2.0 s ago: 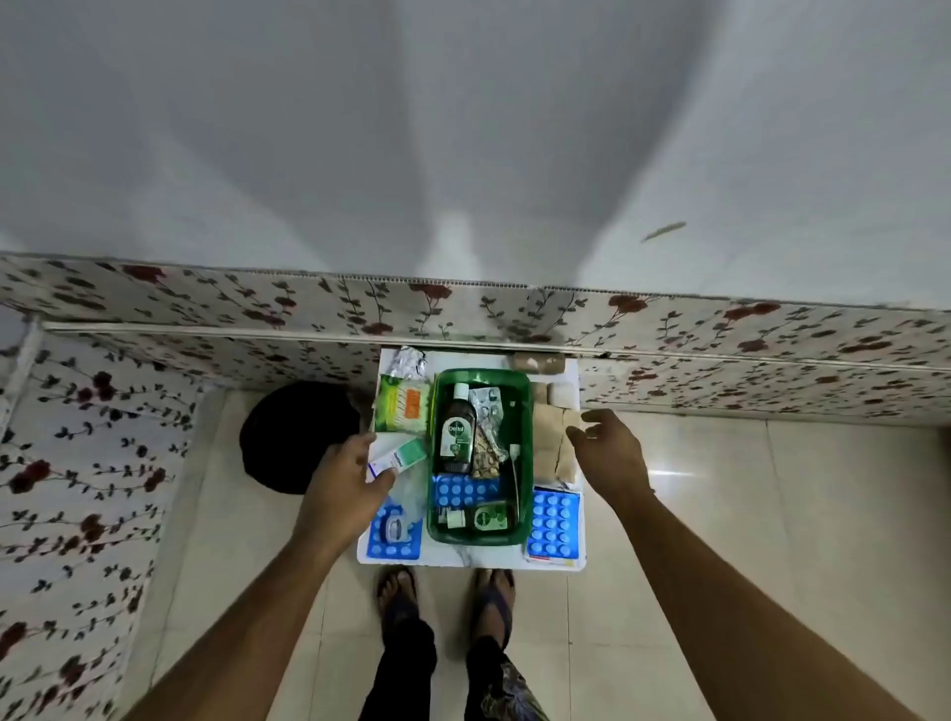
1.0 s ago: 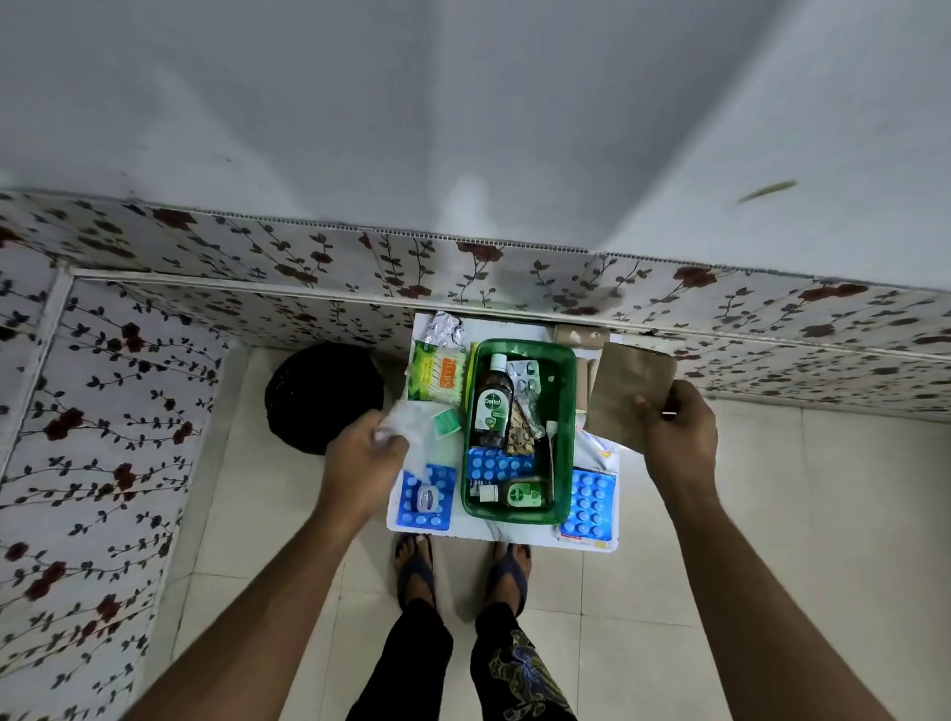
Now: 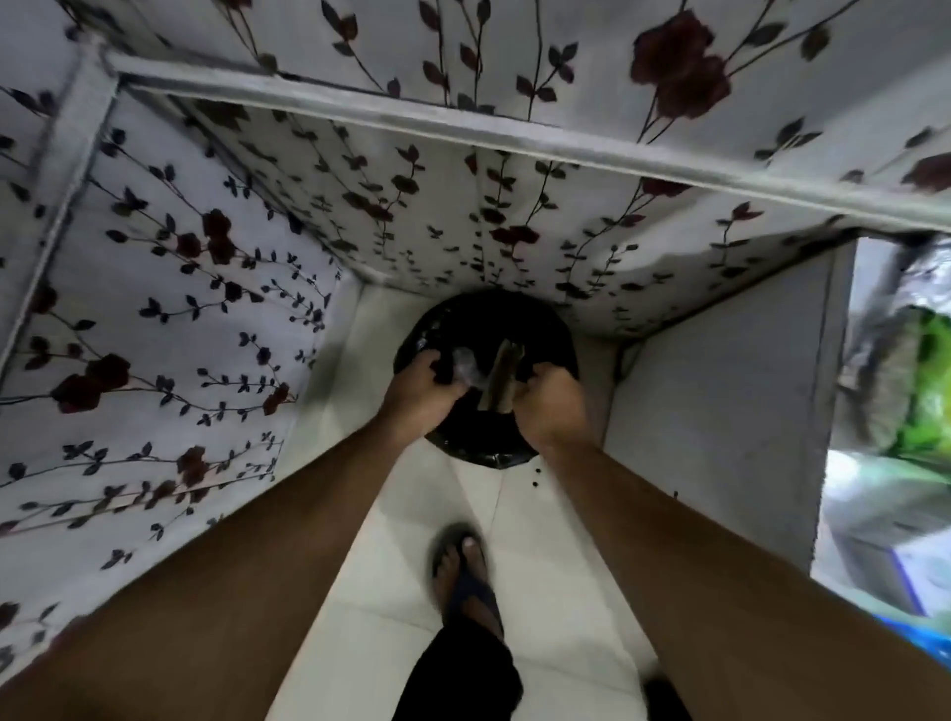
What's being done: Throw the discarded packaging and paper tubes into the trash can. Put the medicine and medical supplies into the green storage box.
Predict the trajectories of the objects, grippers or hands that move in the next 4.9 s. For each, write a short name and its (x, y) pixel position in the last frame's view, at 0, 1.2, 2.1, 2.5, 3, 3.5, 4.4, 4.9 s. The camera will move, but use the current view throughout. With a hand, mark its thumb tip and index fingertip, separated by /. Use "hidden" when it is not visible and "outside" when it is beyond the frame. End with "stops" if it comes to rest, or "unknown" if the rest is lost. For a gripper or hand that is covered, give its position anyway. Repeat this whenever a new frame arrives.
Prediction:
brown paper packet: (502, 376) (527, 386) stops
white and green medicine carton: (909, 562) (923, 532) outside outside stops
left hand: (472, 384)/(445, 360) (944, 612)/(909, 514) outside outside outside outside outside outside
right hand: (522, 385)/(522, 394) outside outside outside outside outside outside outside

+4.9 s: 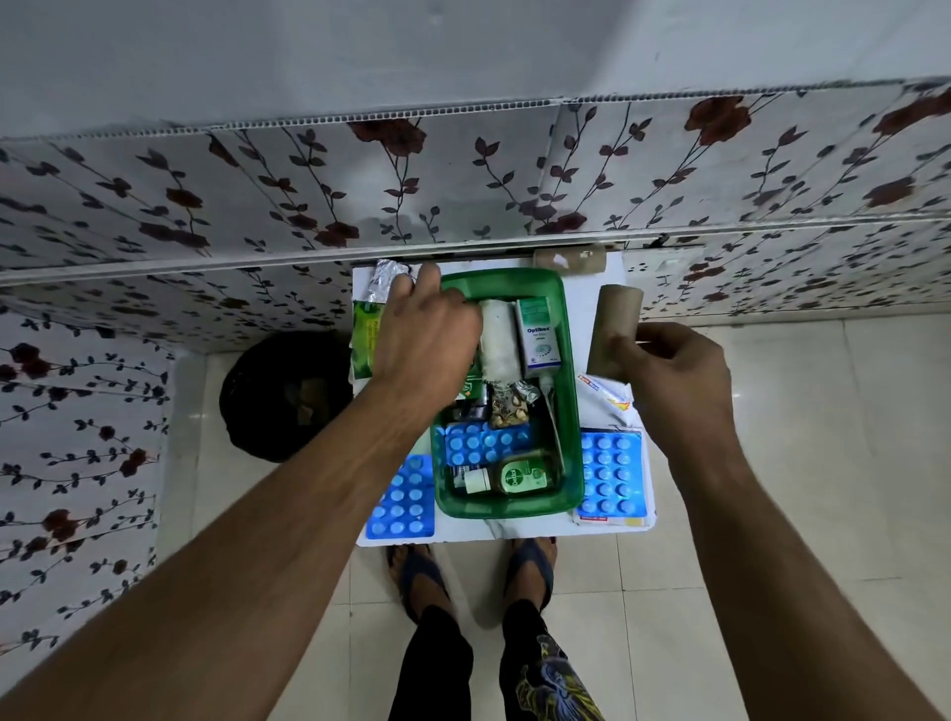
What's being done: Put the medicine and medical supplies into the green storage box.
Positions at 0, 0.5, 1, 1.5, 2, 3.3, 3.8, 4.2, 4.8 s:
small jar with blue lid: (432, 365) (460, 313) stops
brown bandage roll: (614, 332) (479, 440) (460, 457) stops
blue pill blister pack: (403, 498) (403, 498) (403, 498) (396, 497) (374, 416) (516, 474) stops
white ointment tube: (606, 395) (606, 395) (606, 395) (598, 382) (621, 359) (462, 357) (435, 351) stops
green cotton swab packet: (367, 339) (367, 339) (367, 339) (367, 339) (367, 339) (367, 339) (367, 339) (396, 339) (374, 341)
left hand: (435, 339)/(450, 336) (386, 363)/(395, 343) (372, 447)/(381, 429) (409, 498)/(369, 460) (384, 408)/(382, 366) (366, 379)/(386, 359) (358, 383)/(372, 364) (409, 389)/(378, 298) (378, 380)/(350, 320)
right hand: (619, 341)/(615, 331) (479, 417)/(501, 466) (465, 444)/(482, 437) (591, 396)/(595, 374) (618, 372)/(633, 356) (450, 353)/(468, 333) (457, 372)/(459, 354) (586, 282)/(576, 249) (573, 270)/(593, 258)

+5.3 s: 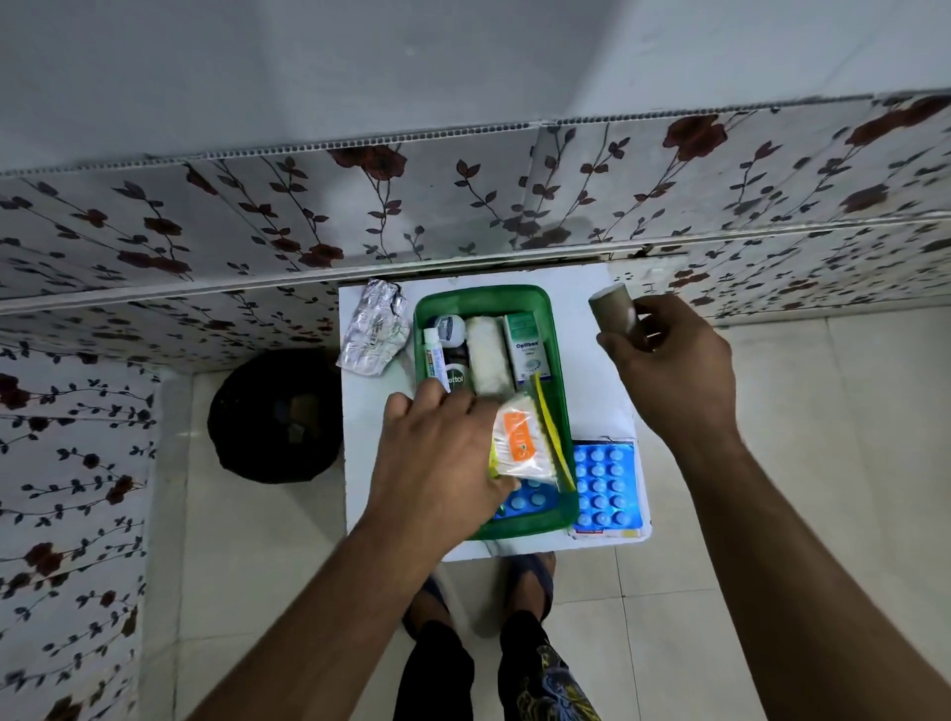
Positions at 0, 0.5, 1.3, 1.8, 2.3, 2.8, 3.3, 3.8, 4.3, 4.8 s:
green cotton swab packet: (525, 439) (527, 461) (517, 465) stops
brown bandage roll: (617, 315) (605, 332) (470, 337) (488, 343) (488, 343) (488, 343) (488, 343) (488, 343) (488, 343) hidden
silver foil pill strip: (374, 327) (374, 327) (374, 327) (367, 326) (374, 324) (457, 351) (507, 386) (504, 340) (505, 330) (501, 332)
blue pill blister pack: (606, 486) (606, 486) (606, 486) (606, 486) (607, 485) (613, 478) (640, 444) (628, 426) (635, 395) (462, 400)
left hand: (512, 482)/(490, 415) (513, 480)/(514, 430) (388, 415)/(402, 394) (372, 352)/(348, 335) (380, 349)/(350, 335) (420, 341)/(433, 319) (461, 359)/(473, 341) (488, 375)/(476, 324) (473, 349)/(476, 318) (370, 384)/(387, 360)
right hand: (607, 332)/(629, 305) (590, 343)/(609, 322) (490, 320)/(504, 336) (581, 344)/(591, 332) (608, 481)/(635, 441) (632, 460)/(645, 451) (659, 420)/(670, 411) (652, 401)/(660, 390) (665, 370)/(669, 350) (484, 370)/(486, 346)

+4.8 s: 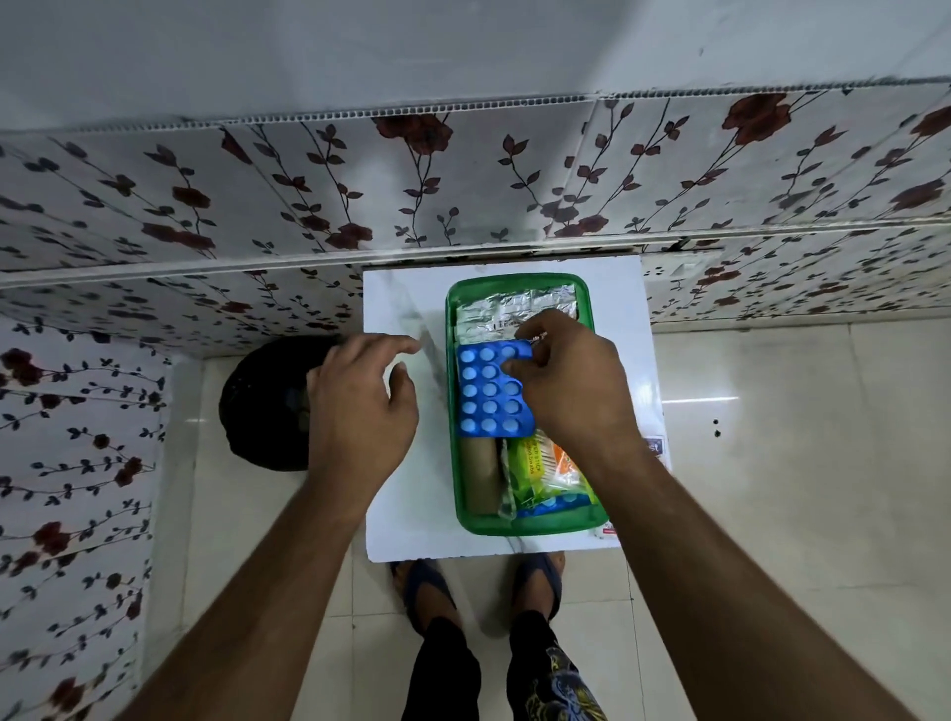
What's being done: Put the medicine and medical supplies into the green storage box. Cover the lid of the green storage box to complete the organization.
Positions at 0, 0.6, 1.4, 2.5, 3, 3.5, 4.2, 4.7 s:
green cotton swab packet: (547, 468) (547, 468) (547, 468) (547, 468) (547, 468) (547, 468) (633, 437) (545, 443)
silver foil pill strip: (513, 314) (513, 314) (513, 314) (513, 314) (513, 314) (513, 314) (654, 283) (554, 307)
Hansaplast plaster packet: (651, 450) (651, 450) (745, 448) (508, 346) (502, 336) (502, 336) (586, 303) (501, 329)
Hansaplast plaster packet: hidden hidden (673, 528) (648, 485) (502, 446) (500, 450) (570, 427) (489, 441)
green storage box: (528, 404) (528, 404) (528, 404) (528, 404) (528, 404) (528, 404) (601, 374) (513, 396)
green lid with yellow label: hidden hidden hidden hidden hidden hidden (488, 408) (411, 388)
left hand: (397, 370)/(414, 346) (430, 367)/(452, 345) (667, 416)/(677, 347) (515, 376)/(485, 319) (422, 378)/(423, 347) (414, 400)/(423, 382) (468, 413)/(455, 425) (424, 380)/(395, 410)
right hand: (515, 359)/(517, 334) (644, 399)/(668, 387) (705, 425)/(716, 416) (690, 468)/(689, 453) (522, 429)/(527, 404) (590, 402)/(621, 377) (688, 411)/(668, 427) (583, 416)/(577, 418)

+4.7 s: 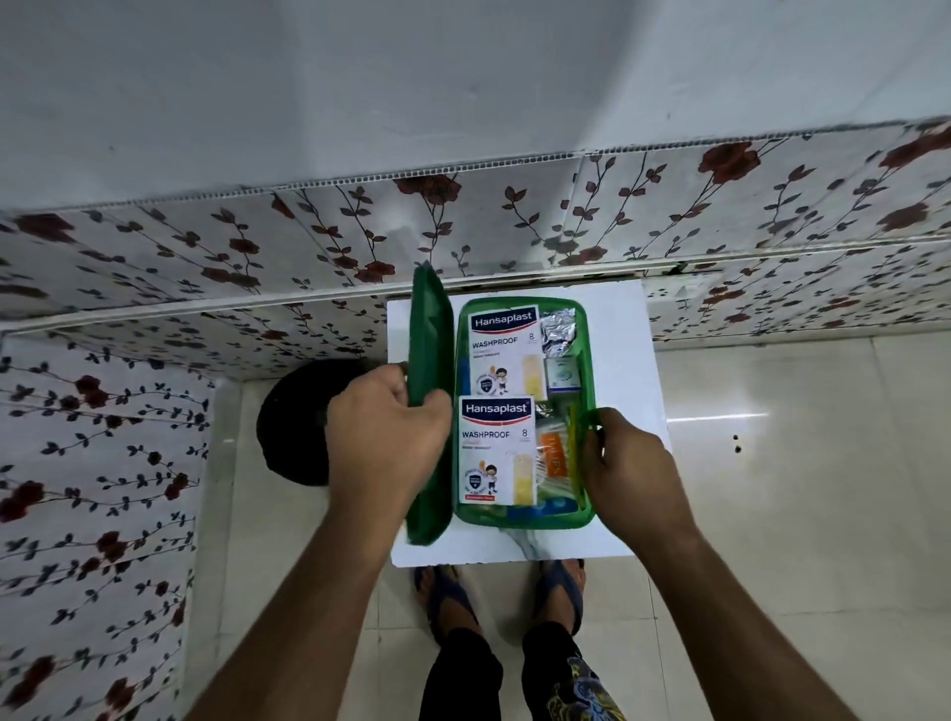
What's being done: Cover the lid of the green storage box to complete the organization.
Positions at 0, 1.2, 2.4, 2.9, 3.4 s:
green lid with yellow label: (429, 404) (521, 414) (524, 419) (524, 417) (527, 404)
left hand: (441, 397)/(415, 423) (490, 398)/(466, 365) (465, 298)/(480, 311) (503, 481)/(487, 428) (501, 466)/(486, 422)
right hand: (587, 429)/(582, 432) (584, 411)/(578, 379) (569, 300)/(547, 317) (552, 501)/(563, 429) (560, 488)/(573, 409)

